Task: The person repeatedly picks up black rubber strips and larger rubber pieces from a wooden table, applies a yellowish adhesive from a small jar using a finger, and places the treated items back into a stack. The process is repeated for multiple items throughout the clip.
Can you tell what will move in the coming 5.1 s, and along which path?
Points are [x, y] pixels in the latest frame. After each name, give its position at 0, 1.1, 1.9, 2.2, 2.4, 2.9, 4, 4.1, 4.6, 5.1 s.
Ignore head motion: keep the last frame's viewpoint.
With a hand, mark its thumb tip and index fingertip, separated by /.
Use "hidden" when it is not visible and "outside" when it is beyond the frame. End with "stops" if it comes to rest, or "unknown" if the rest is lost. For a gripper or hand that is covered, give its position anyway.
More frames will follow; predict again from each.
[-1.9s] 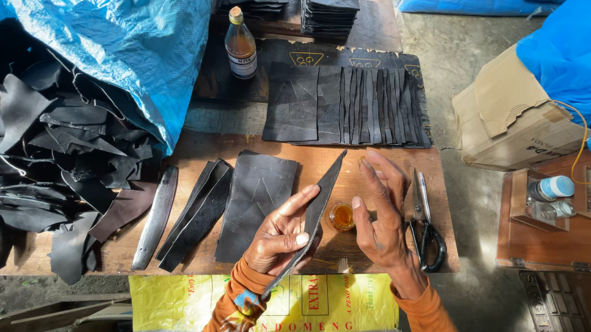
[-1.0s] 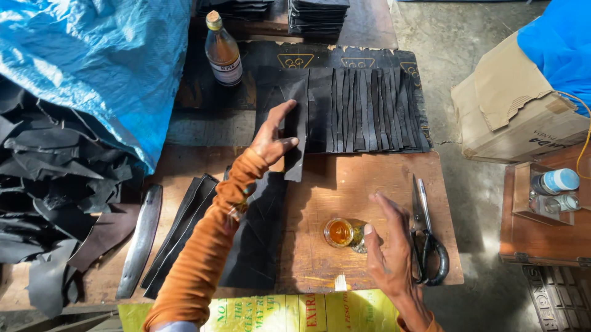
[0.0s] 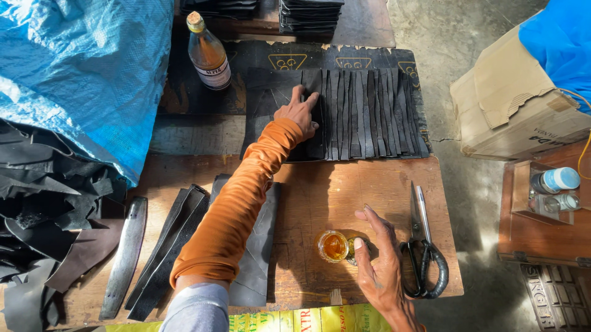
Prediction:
black patchwork rubber sheet: [268, 105] [275, 118] [292, 113] [288, 117] [282, 125] stops
black rubber strip: [172, 247] [172, 247] [172, 247] [172, 247] [177, 243] [189, 234] [254, 286] [273, 271] [316, 313] [311, 319]
left hand: [314, 129]/[314, 93] [268, 121]/[253, 111] [275, 118]/[266, 86] [269, 120]/[255, 98] [228, 127]/[220, 108] [187, 283]/[167, 268] [241, 296]/[231, 268] [268, 311]/[259, 263] outside/[312, 262] outside/[309, 263]
right hand: [358, 242]/[367, 209] [325, 157]/[332, 120] [335, 154]/[342, 122] [346, 179]/[349, 152] [355, 226]/[360, 204] [366, 274]/[339, 258] [362, 273]/[339, 267] [361, 271]/[339, 265] [332, 287]/[336, 252] [329, 286]/[326, 254]

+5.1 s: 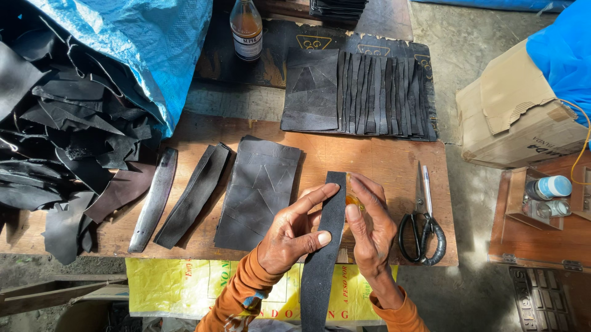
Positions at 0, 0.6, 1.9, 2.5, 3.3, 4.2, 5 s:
black rubber strip: [325, 249] [324, 249] [328, 229] [330, 231] [327, 225] [318, 205] [329, 206]
left hand: [331, 240]/[336, 188] [332, 238]/[337, 186] [327, 221]/[318, 163] [333, 224]/[327, 163] [328, 217]/[326, 167] [312, 212]/[313, 177] [329, 231]/[327, 175]
right hand: [351, 209]/[351, 182] [350, 208]/[351, 182] [356, 225]/[357, 199] [348, 223]/[345, 190] [346, 222]/[342, 194] [373, 231]/[365, 224] [351, 220]/[352, 185]

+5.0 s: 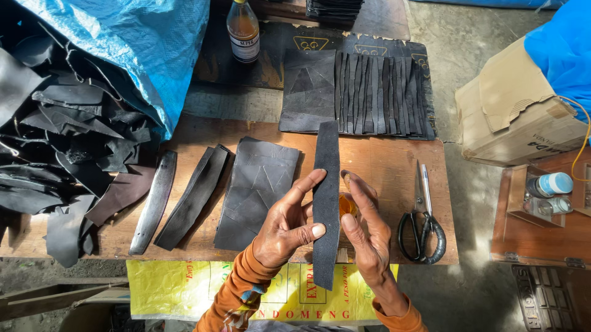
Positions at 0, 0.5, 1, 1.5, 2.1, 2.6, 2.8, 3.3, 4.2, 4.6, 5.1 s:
black rubber strip: [326, 205] [323, 204] [326, 203] [321, 187] [317, 179] [306, 168] [308, 170] [304, 169] [317, 184] [306, 174] [319, 201]
left hand: [325, 230]/[324, 174] [322, 228]/[321, 171] [323, 227]/[322, 170] [322, 208]/[321, 169] [322, 217]/[315, 161] [317, 210]/[296, 147] [317, 209]/[297, 147] [313, 205]/[294, 146] [319, 228]/[313, 160] [310, 213]/[297, 153] [315, 217]/[320, 171]
right hand: [348, 219]/[348, 184] [347, 222]/[341, 194] [347, 223]/[342, 203] [361, 230]/[357, 209] [344, 232]/[340, 200] [339, 244]/[333, 216] [337, 244]/[333, 216] [338, 248]/[333, 225] [337, 226]/[331, 189] [340, 260]/[327, 242] [344, 220]/[340, 185]

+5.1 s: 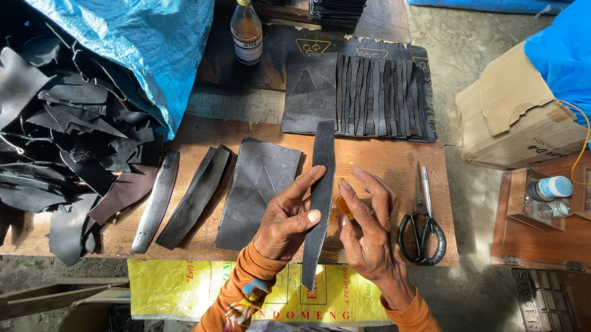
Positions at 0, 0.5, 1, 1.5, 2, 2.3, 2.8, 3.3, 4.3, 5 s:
black rubber strip: [320, 202] [317, 200] [323, 212] [322, 210] [325, 214] [324, 211] [308, 203] [307, 203] [317, 209] [327, 224]
left hand: [316, 217]/[321, 172] [315, 213]/[316, 167] [318, 227]/[324, 172] [322, 226]/[325, 171] [326, 231]/[329, 175] [322, 227]/[325, 174] [308, 209]/[310, 169] [305, 209]/[310, 169] [320, 215]/[323, 169] [316, 236]/[338, 188]
right hand: [345, 221]/[341, 186] [348, 229]/[329, 210] [356, 209]/[341, 181] [360, 210]/[342, 187] [360, 207]/[351, 178] [361, 218]/[342, 196] [370, 225]/[353, 208] [369, 222]/[358, 217] [357, 214]/[339, 194] [361, 197]/[368, 156]

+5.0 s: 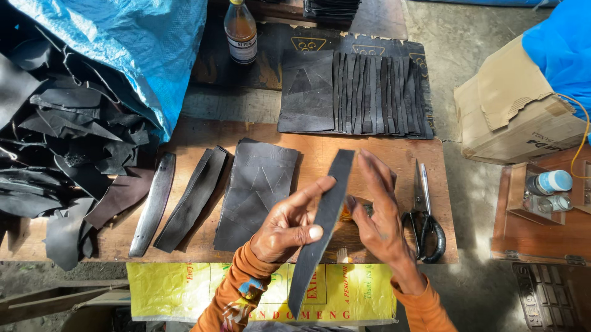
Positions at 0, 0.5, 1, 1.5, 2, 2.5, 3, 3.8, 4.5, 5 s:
black rubber strip: [323, 226] [317, 97] [330, 89] [317, 93] stops
black patchwork rubber sheet: [256, 194] [256, 194] [256, 194] [256, 194] [255, 201] [255, 200] [260, 198] [264, 192] [48, 207] [298, 245]
black patchwork rubber sheet: hidden hidden hidden hidden hidden hidden hidden [288, 213] [222, 172] [238, 198]
left hand: [313, 238]/[334, 188] [316, 107]/[315, 73] [322, 100]/[327, 71] [249, 199]/[236, 171] [245, 239]/[232, 217] [241, 237]/[237, 225] [228, 241]/[248, 214] [228, 196]/[227, 189] outside [277, 231]/[276, 211]
right hand: [359, 196]/[365, 155] [369, 229]/[349, 214] [367, 224]/[351, 214] [373, 224]/[352, 210] [371, 231]/[351, 222] [352, 227]/[346, 217] [350, 231]/[349, 224] [311, 209]/[356, 165] [286, 183]/[280, 162] [334, 209]/[367, 170]

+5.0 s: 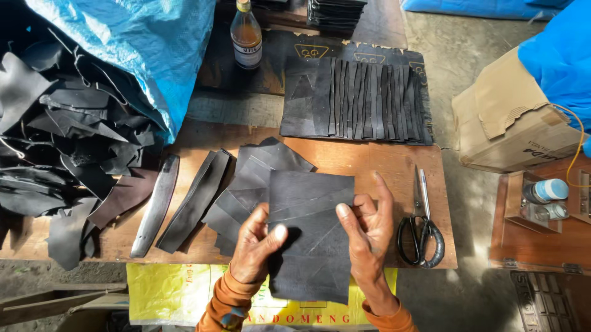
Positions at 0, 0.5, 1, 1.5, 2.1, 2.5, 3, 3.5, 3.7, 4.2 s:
black patchwork rubber sheet: [310, 236] [320, 255] [317, 253] [310, 245] [312, 234] [311, 227] [303, 216] [298, 212] [292, 207] [264, 210]
left hand: [286, 225]/[285, 207] [311, 240]/[313, 208] [307, 236]/[309, 203] [302, 227]/[301, 196] [306, 230]/[308, 207] [304, 225]/[307, 206] [297, 217]/[299, 199] [294, 211]/[294, 192] [286, 207]/[285, 185] [254, 208]/[252, 188]
right hand: [342, 206]/[375, 169] [373, 211]/[382, 186] [368, 211]/[371, 187] [359, 219]/[358, 200] [360, 220]/[354, 202] [359, 214]/[358, 187] [356, 222]/[349, 199] [355, 229]/[344, 204] [358, 233]/[340, 213] [365, 226]/[352, 208]

